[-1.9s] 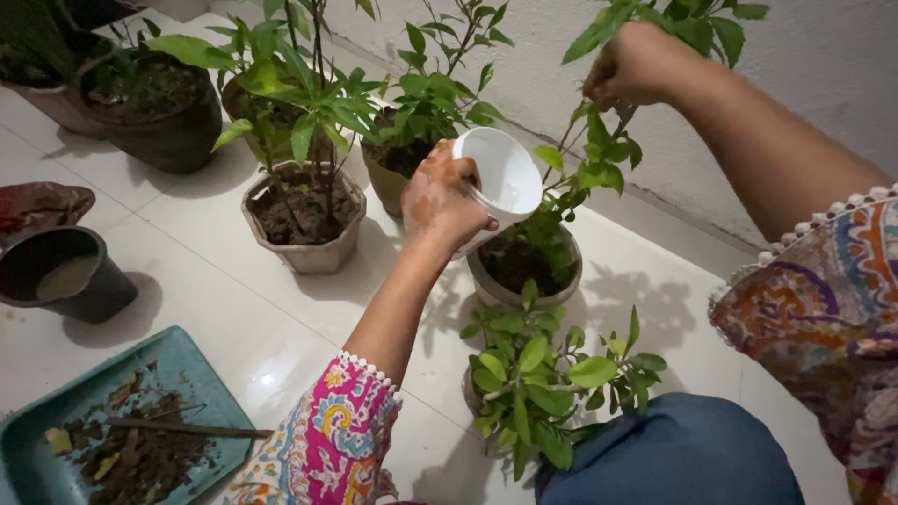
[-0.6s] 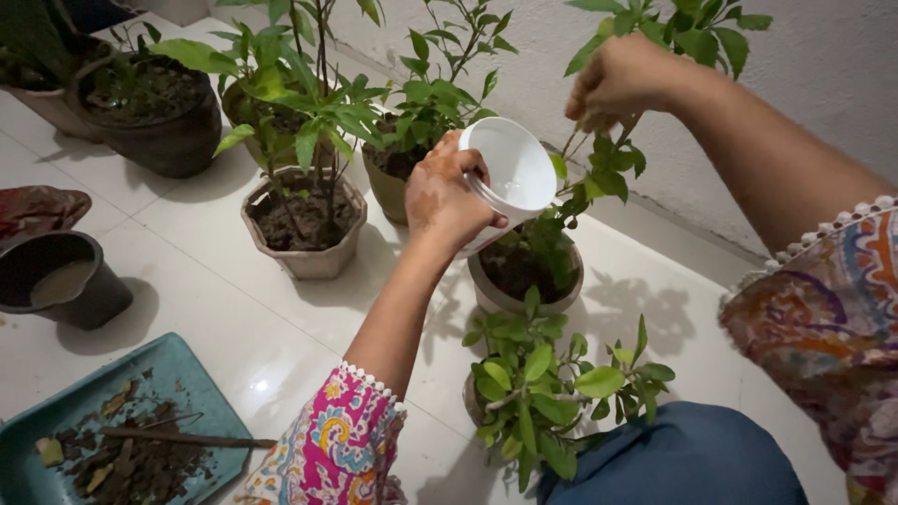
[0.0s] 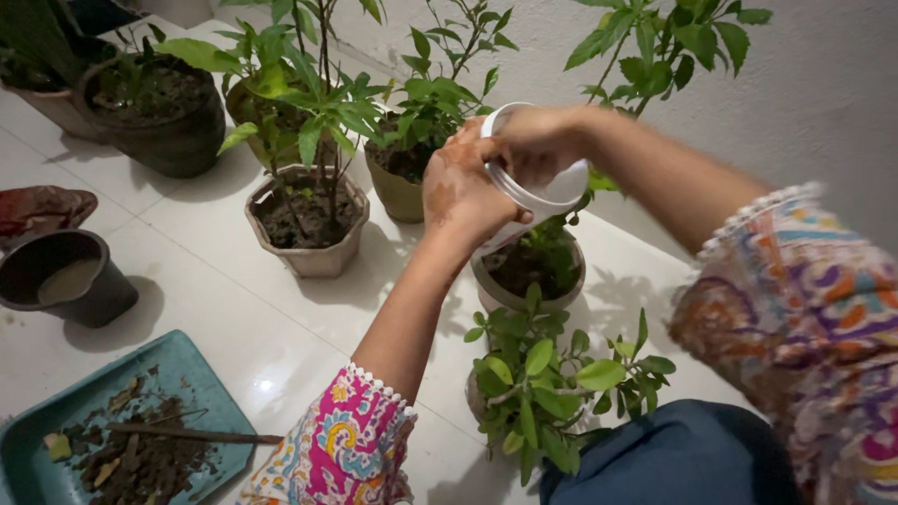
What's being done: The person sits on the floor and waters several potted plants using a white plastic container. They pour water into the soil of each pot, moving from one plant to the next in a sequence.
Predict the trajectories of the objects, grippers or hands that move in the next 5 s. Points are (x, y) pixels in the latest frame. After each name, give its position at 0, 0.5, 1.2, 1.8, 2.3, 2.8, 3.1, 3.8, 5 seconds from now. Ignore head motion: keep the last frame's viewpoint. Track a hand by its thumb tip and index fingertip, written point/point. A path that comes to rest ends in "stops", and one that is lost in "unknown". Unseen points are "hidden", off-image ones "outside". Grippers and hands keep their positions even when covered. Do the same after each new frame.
white plastic container: (525, 189) (500, 163) (523, 186) (498, 166) (504, 191) (447, 245) (438, 310) (425, 296) (425, 297)
left hand: (532, 218)/(508, 171) (503, 208)/(479, 166) (537, 213)/(511, 146) (505, 210)/(481, 167) (516, 217)/(492, 176) (454, 258)/(429, 226) (425, 263)/(407, 256) (478, 252)/(459, 258) (467, 252)/(453, 259)
right hand: (491, 158)/(519, 159) (593, 138)/(583, 130) (499, 147)/(512, 140) (607, 122)/(600, 112) (553, 211)/(507, 187) (487, 261)/(475, 255) (483, 314)/(475, 316) (484, 320)/(469, 318) (469, 259)/(466, 261)

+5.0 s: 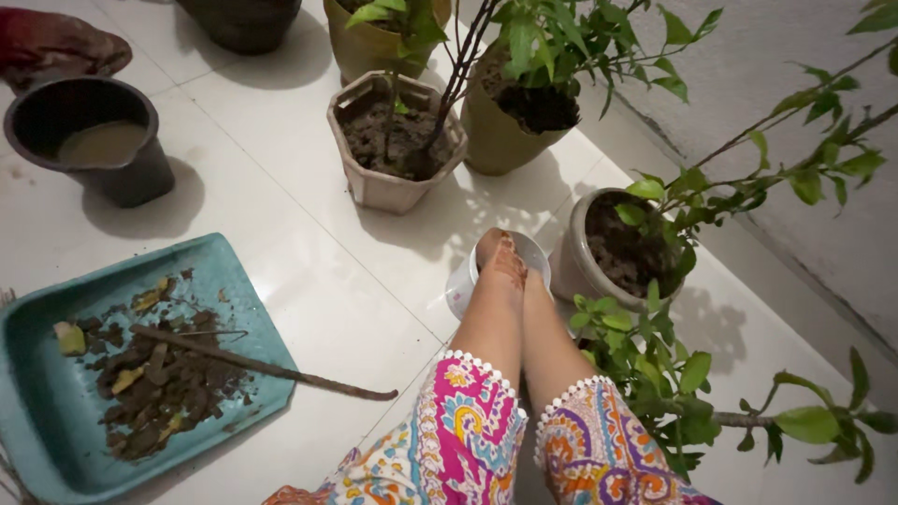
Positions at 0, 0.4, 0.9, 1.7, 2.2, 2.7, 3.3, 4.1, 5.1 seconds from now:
white plastic container: (491, 276) (491, 276) (491, 276) (491, 276) (491, 276) (493, 243) (494, 213) (468, 202) (439, 195)
left hand: (530, 228)/(508, 233) (522, 222)/(502, 226) (751, 139)/(716, 131) (718, 146)/(689, 141) (539, 204)/(523, 207) (507, 218)/(496, 223) (498, 188)/(490, 194) (504, 159)/(500, 167) (460, 119)/(454, 111)
right hand: (514, 235)/(511, 237) (517, 240)/(518, 246) (788, 57)/(766, 93) (686, 138)/(684, 123) (543, 197)/(540, 194) (496, 241)/(487, 238) (509, 202)/(498, 205) (491, 168)/(482, 177) (436, 204)/(432, 188)

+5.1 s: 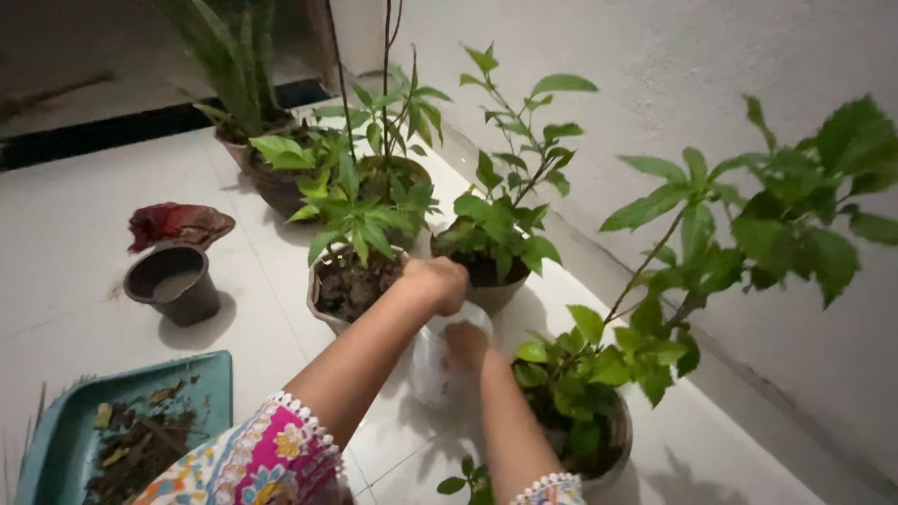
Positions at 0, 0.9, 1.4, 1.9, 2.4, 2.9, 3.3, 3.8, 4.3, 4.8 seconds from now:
white plastic container: (446, 355) (566, 162) (519, 111) (545, 138) (531, 129) (533, 139) (539, 160) (537, 140) (519, 133) (540, 149)
left hand: (444, 304)/(446, 293) (528, 177)/(527, 120) (497, 119)/(494, 95) (511, 133)/(518, 120) (507, 122)/(511, 112) (520, 146)/(514, 123) (524, 164)/(518, 133) (521, 161)/(521, 110) (512, 144)/(500, 117) (511, 144)/(519, 120)
right hand: (447, 361)/(447, 345) (542, 81)/(526, 125) (539, 52)/(547, 65) (521, 57)/(525, 69) (495, 146)/(495, 145) (566, 100)/(583, 117) (531, 111)/(533, 127) (507, 147)/(519, 152) (558, 138)/(564, 143) (521, 147)/(534, 154)

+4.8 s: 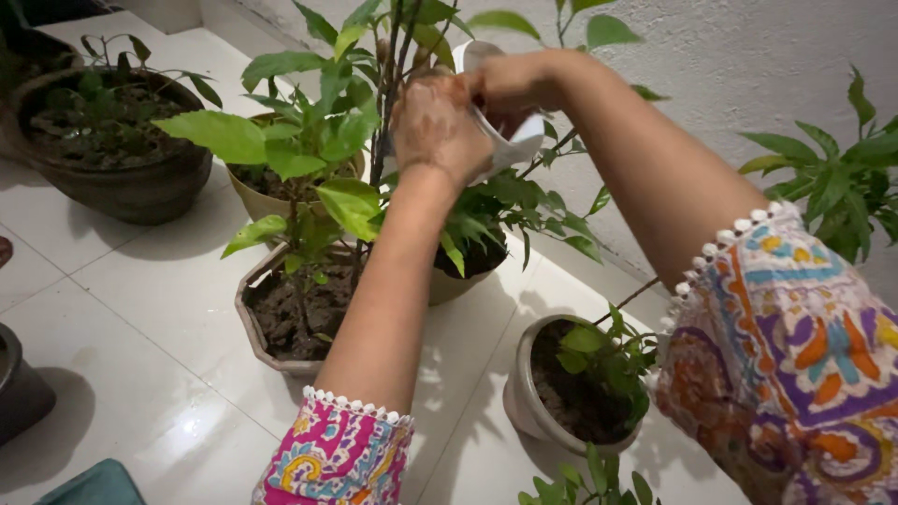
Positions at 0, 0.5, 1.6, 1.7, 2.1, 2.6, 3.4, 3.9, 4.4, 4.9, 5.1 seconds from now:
white plastic container: (488, 115) (481, 96) (509, 125) (514, 118) (469, 99) (466, 121) (436, 88) (469, 107) (477, 117) (457, 96) (465, 100)
left hand: (477, 118)/(480, 84) (484, 112)/(477, 75) (503, 95)/(517, 74) (520, 91)/(519, 60) (446, 99)/(444, 63) (463, 115)/(443, 73) (421, 73)/(403, 57) (460, 109)/(444, 76) (480, 113)/(462, 76) (446, 88)/(433, 67) (458, 98)/(449, 72)
right hand: (467, 114)/(481, 120) (505, 20)/(538, 42) (473, 113)/(460, 122) (496, 79)/(478, 87) (539, 100)/(530, 107) (456, 81)/(455, 76) (521, 74)/(527, 113) unknown

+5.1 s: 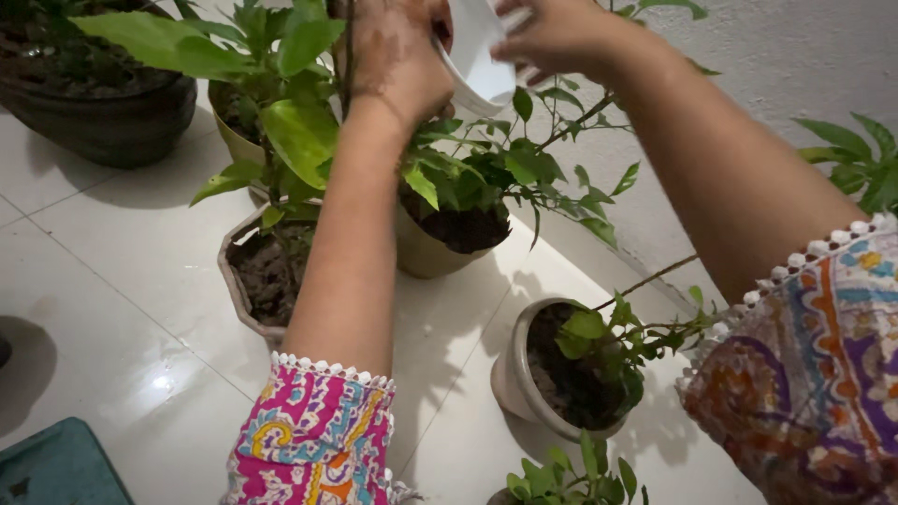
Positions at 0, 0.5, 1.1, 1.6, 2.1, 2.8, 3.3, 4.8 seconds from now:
white plastic container: (469, 59) (489, 84) (454, 59) (474, 62) (495, 85) (467, 45) (532, 97) (711, 160)
left hand: (461, 57)/(452, 26) (481, 97)/(477, 55) (448, 79)/(446, 43) (467, 95)/(454, 52) (488, 106)/(475, 53) (463, 90)/(445, 35) (553, 110)/(534, 25) (739, 183)/(700, 112)
right hand: (497, 46)/(505, 28) (456, 106)/(448, 85) (521, 50)/(536, 80) (504, 37)/(493, 30) (451, 95)/(461, 102) (537, 79)/(494, 26) (576, 125)/(573, 101) (775, 209)/(756, 171)

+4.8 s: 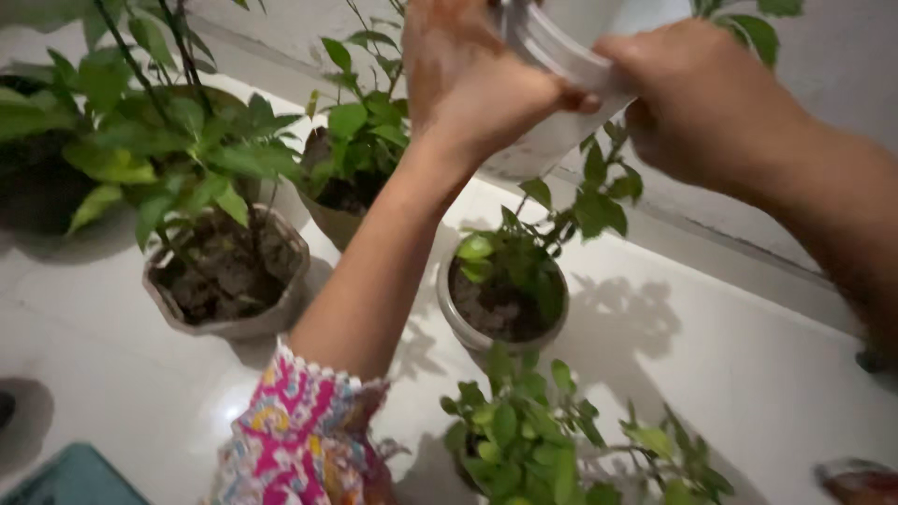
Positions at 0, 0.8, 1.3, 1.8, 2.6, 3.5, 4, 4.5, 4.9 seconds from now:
white plastic container: (568, 70) outside outside outside outside outside stops
left hand: (597, 83)/(541, 28) (830, 430)/(771, 340) outside outside (378, 498)/(385, 476) outside outside (445, 357)/(460, 354) (479, 321)/(495, 321)
right hand: (643, 96)/(609, 66) (831, 330)/(844, 344) (657, 371)/(649, 377) (723, 322)/(732, 330) outside outside (413, 470)/(418, 474) (470, 345)/(474, 361) (476, 333)/(479, 327)

